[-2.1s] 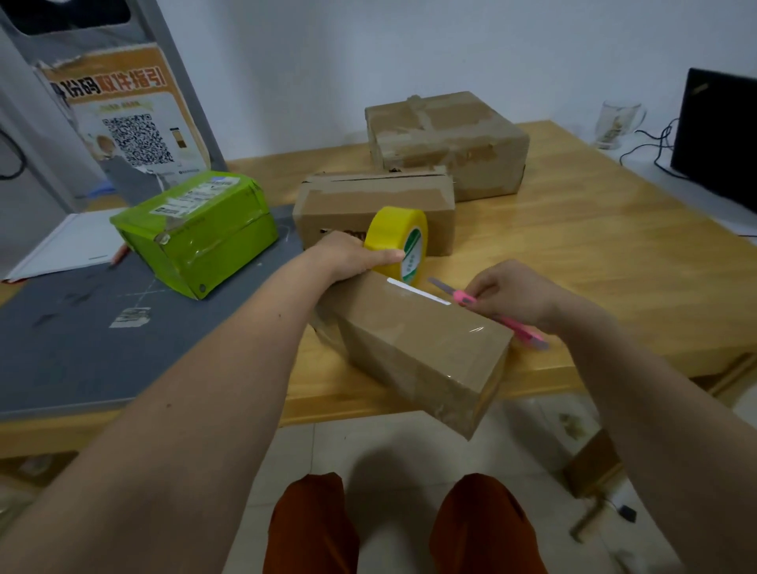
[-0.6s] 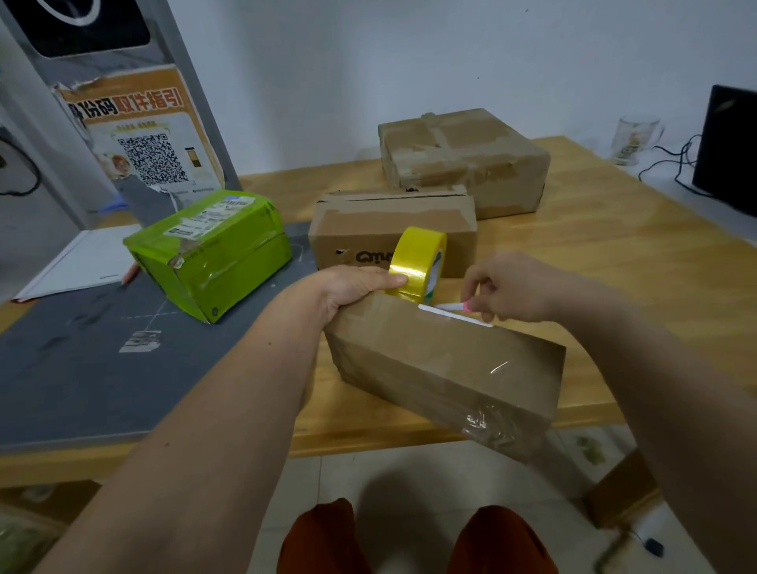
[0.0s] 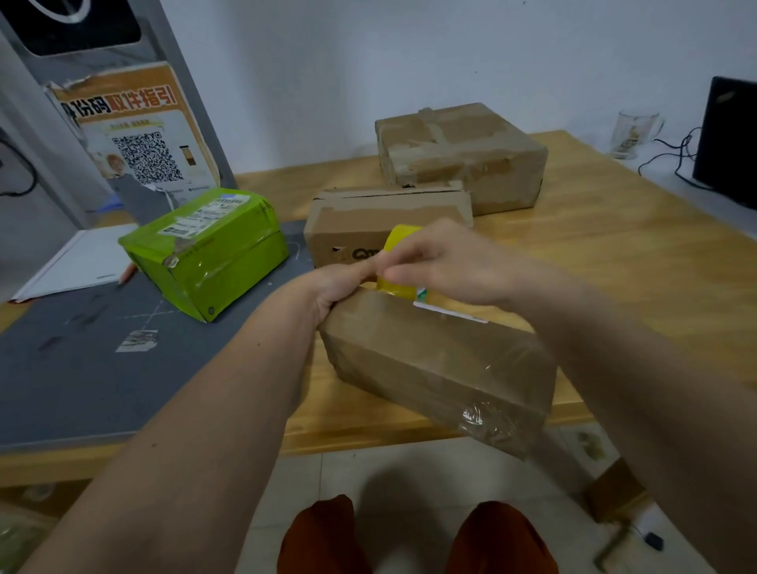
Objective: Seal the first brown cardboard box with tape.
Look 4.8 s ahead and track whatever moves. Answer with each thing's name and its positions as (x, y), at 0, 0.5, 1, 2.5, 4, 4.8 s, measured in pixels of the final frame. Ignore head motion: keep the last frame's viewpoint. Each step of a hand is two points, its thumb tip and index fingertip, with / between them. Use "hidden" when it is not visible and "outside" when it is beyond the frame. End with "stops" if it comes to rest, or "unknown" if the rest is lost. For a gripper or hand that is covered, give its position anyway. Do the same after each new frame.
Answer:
long brown cardboard box with white shipping label: (438, 365) (410, 374) (414, 378) (304, 362) stops
yellow roll of packing tape: (403, 258) (411, 249) (404, 254) (425, 269) (400, 354) (371, 321)
left hand: (391, 257)/(393, 290) (385, 293)/(389, 311) (380, 277)/(379, 284) (361, 262)/(359, 274) (365, 348)/(372, 275) (368, 320)/(379, 291)
right hand: (383, 272)/(377, 281) (358, 311)/(345, 304) (353, 380)/(333, 319) (428, 255)/(433, 237) (358, 318)/(379, 346) (381, 317)/(352, 308)

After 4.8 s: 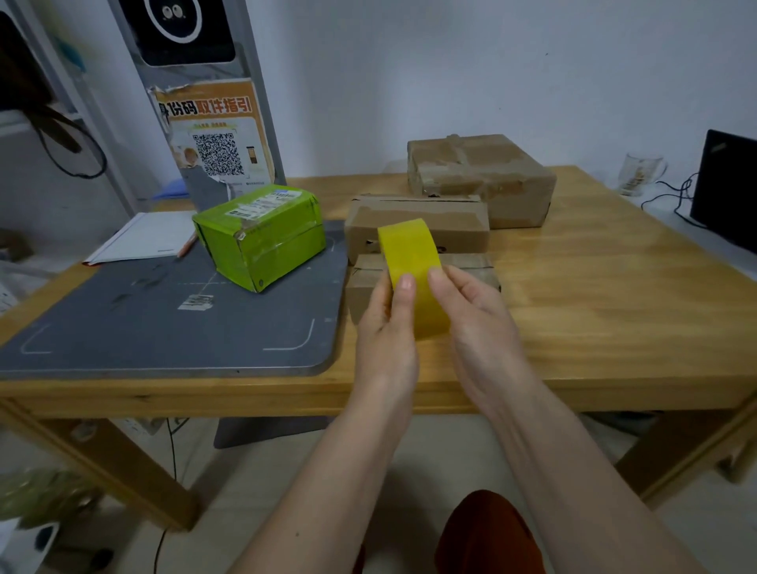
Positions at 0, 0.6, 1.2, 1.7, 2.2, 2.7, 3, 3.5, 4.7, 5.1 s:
yellow roll of packing tape: (415, 276) (422, 290) (421, 283) (419, 287) (422, 307) (428, 328) (428, 333) (427, 336) (439, 336) (438, 334)
left hand: (415, 272)/(422, 256) (412, 289)/(420, 268) (406, 286)/(411, 263) (402, 282)/(370, 233) (416, 299)/(415, 287) (413, 299)/(413, 303) (408, 312)/(414, 296) (402, 316)/(406, 306) (416, 324)/(415, 312) (419, 312)/(421, 313)
right hand: (424, 271)/(401, 266) (435, 295)/(413, 292) (429, 291)/(401, 271) (426, 305)/(430, 248) (421, 325)/(425, 272) (424, 335)/(420, 285) (427, 334)/(421, 290) (428, 338)/(420, 294) (431, 331)/(423, 303) (428, 318)/(432, 300)

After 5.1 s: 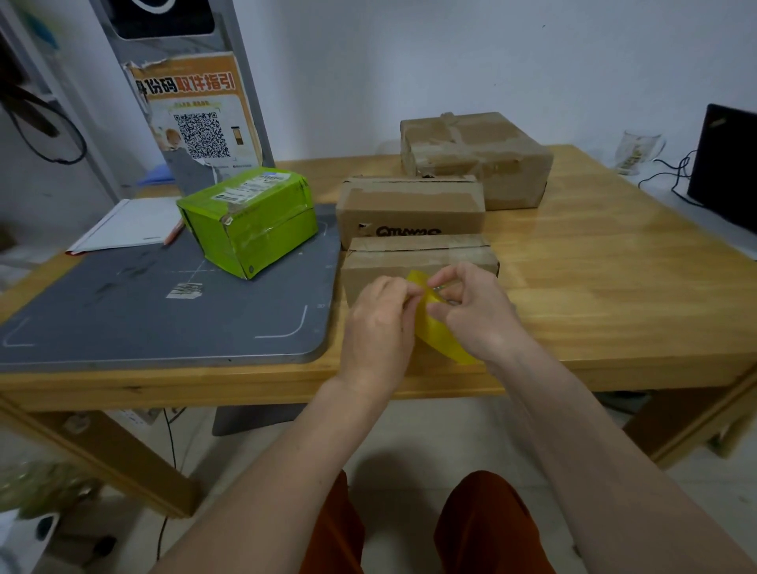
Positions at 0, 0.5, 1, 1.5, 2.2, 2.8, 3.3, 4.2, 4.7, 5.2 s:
long brown cardboard box with white shipping label: (420, 262) (420, 262) (420, 262) (420, 262) (420, 262) (420, 262) (421, 259) (437, 263) (430, 267) (415, 269)
yellow roll of packing tape: (433, 317) (447, 261) (455, 209) (436, 196) (452, 197) (453, 207) (455, 208) (486, 208) (483, 209) (463, 213)
left hand: (414, 296)/(415, 297) (371, 229)/(381, 232) (374, 231)/(384, 229) (342, 227)/(342, 223) (331, 239)/(331, 237) (337, 246)/(345, 245) (410, 271)/(361, 226) (426, 272)/(370, 230) (453, 295)/(409, 240) (456, 293)/(418, 233)
right hand: (423, 302)/(427, 282) (453, 290)/(497, 247) (455, 232)/(482, 212) (447, 200)/(465, 177) (462, 184)/(462, 142) (466, 201)/(458, 155) (468, 201)/(470, 157) (490, 208)/(503, 205) (493, 203)/(508, 197) (478, 206)/(492, 202)

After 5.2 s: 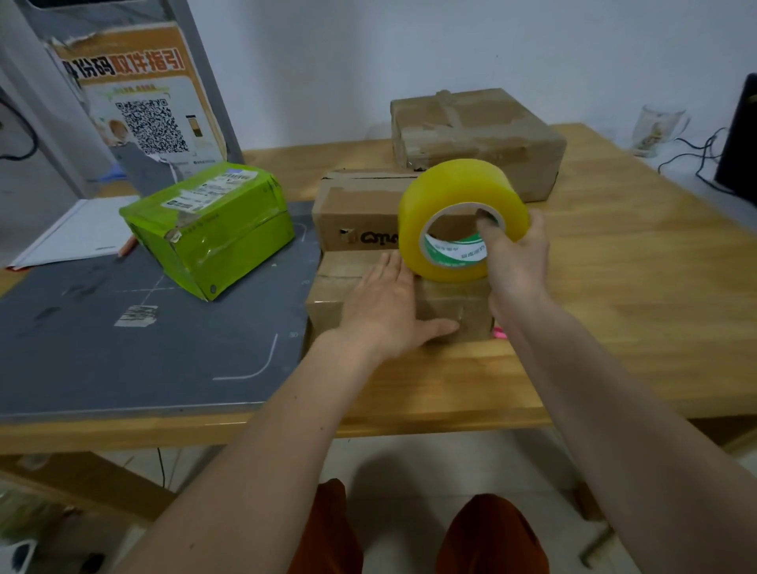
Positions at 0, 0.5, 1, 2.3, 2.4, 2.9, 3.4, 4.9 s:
long brown cardboard box with white shipping label: (402, 298) (403, 297) (407, 294) (437, 276) (430, 281) (397, 283) (388, 281) (418, 318)
yellow roll of packing tape: (462, 220) (531, 220) (557, 260) (543, 91) (522, 83) (519, 103) (484, 202) (448, 236)
left hand: (455, 321)/(408, 244) (445, 303)/(397, 246) (457, 309)/(424, 252) (509, 247)/(451, 136) (514, 247)/(452, 139) (419, 233)/(366, 154) (400, 252)/(371, 152) (373, 373)/(329, 276)
right hand: (481, 213)/(497, 206) (545, 210)/(569, 197) (573, 250)/(589, 240) (519, 135)/(530, 122) (501, 133)/(505, 129) (523, 105)/(531, 104) (477, 214)/(483, 212) (466, 241)/(461, 240)

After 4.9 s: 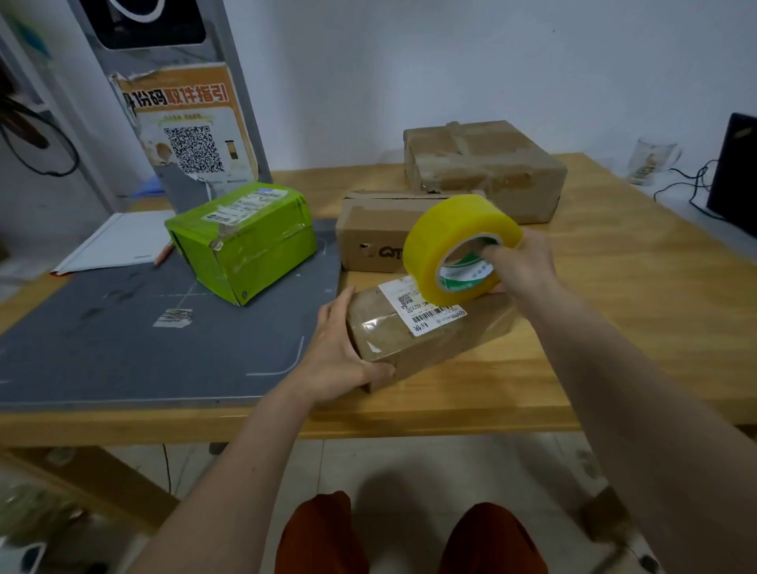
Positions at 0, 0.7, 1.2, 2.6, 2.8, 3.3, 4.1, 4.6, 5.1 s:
long brown cardboard box with white shipping label: (432, 325) (444, 325) (440, 324) (457, 311) (465, 301) (477, 325) (467, 346) (466, 351) (463, 367)
yellow roll of packing tape: (461, 250) (454, 250) (463, 249) (541, 260) (540, 263) (529, 268) (488, 266) (482, 265) (479, 261)
pink utility knife: (557, 305) (557, 305) (557, 305) (557, 305) (557, 305) (557, 305) (539, 309) (544, 316) (588, 291)
left hand: (393, 372)/(353, 284) (433, 350)/(373, 260) (436, 347)/(373, 259) (437, 359)/(399, 252) (508, 340)/(483, 238) (511, 327)/(468, 263) (492, 280)/(467, 270) (494, 280)/(468, 280) (507, 274)/(460, 290)
right hand: (478, 254)/(474, 254) (455, 259)/(470, 253) (464, 249)/(472, 249) (540, 255)/(550, 259) (542, 259)/(549, 262) (529, 262)/(536, 260) (514, 320)/(511, 314) (530, 338)/(525, 312) (547, 305)/(537, 326)

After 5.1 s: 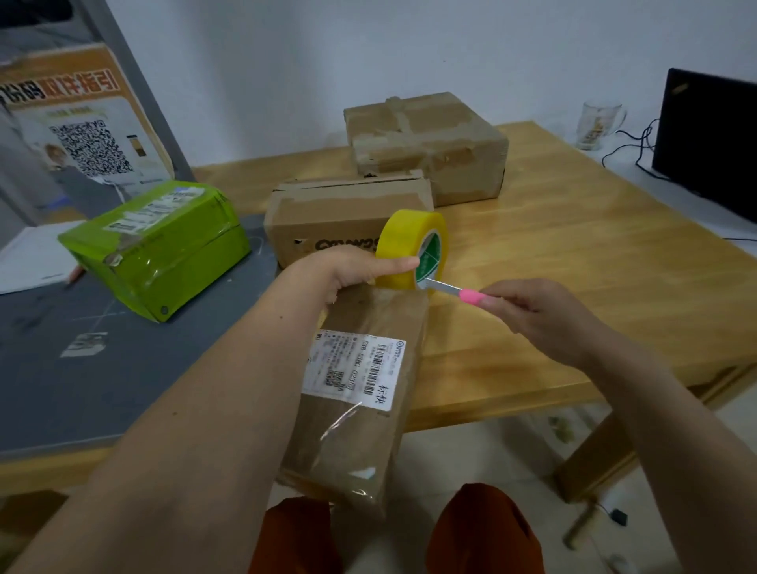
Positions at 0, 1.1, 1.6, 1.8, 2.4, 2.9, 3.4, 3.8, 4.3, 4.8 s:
long brown cardboard box with white shipping label: (357, 391) (383, 411) (383, 411) (383, 411) (383, 411) (383, 411) (383, 411) (383, 411) (387, 403) (392, 418)
yellow roll of packing tape: (412, 250) (391, 248) (399, 253) (403, 253) (388, 224) (387, 219) (387, 214) (359, 205) (349, 206) (260, 262)
pink utility knife: (471, 297) (458, 294) (460, 303) (459, 305) (451, 291) (500, 275) (516, 275) (544, 290) (510, 317) (510, 317)
left hand: (435, 264)/(399, 282) (400, 273)/(387, 278) (417, 235)/(406, 258) (413, 241)/(406, 258) (393, 243)/(375, 252) (394, 242)/(378, 251) (398, 237)/(382, 244) (379, 225)/(364, 234) (367, 225)/(355, 236) (295, 285)/(277, 300)
right hand: (475, 295)/(471, 316) (421, 294)/(420, 294) (422, 311)/(426, 314) (422, 318)/(426, 318) (423, 300)/(423, 298) (435, 289)/(428, 299) (453, 289)/(444, 294) (476, 276)/(465, 275) (360, 332)/(387, 289) (374, 283)/(433, 300)

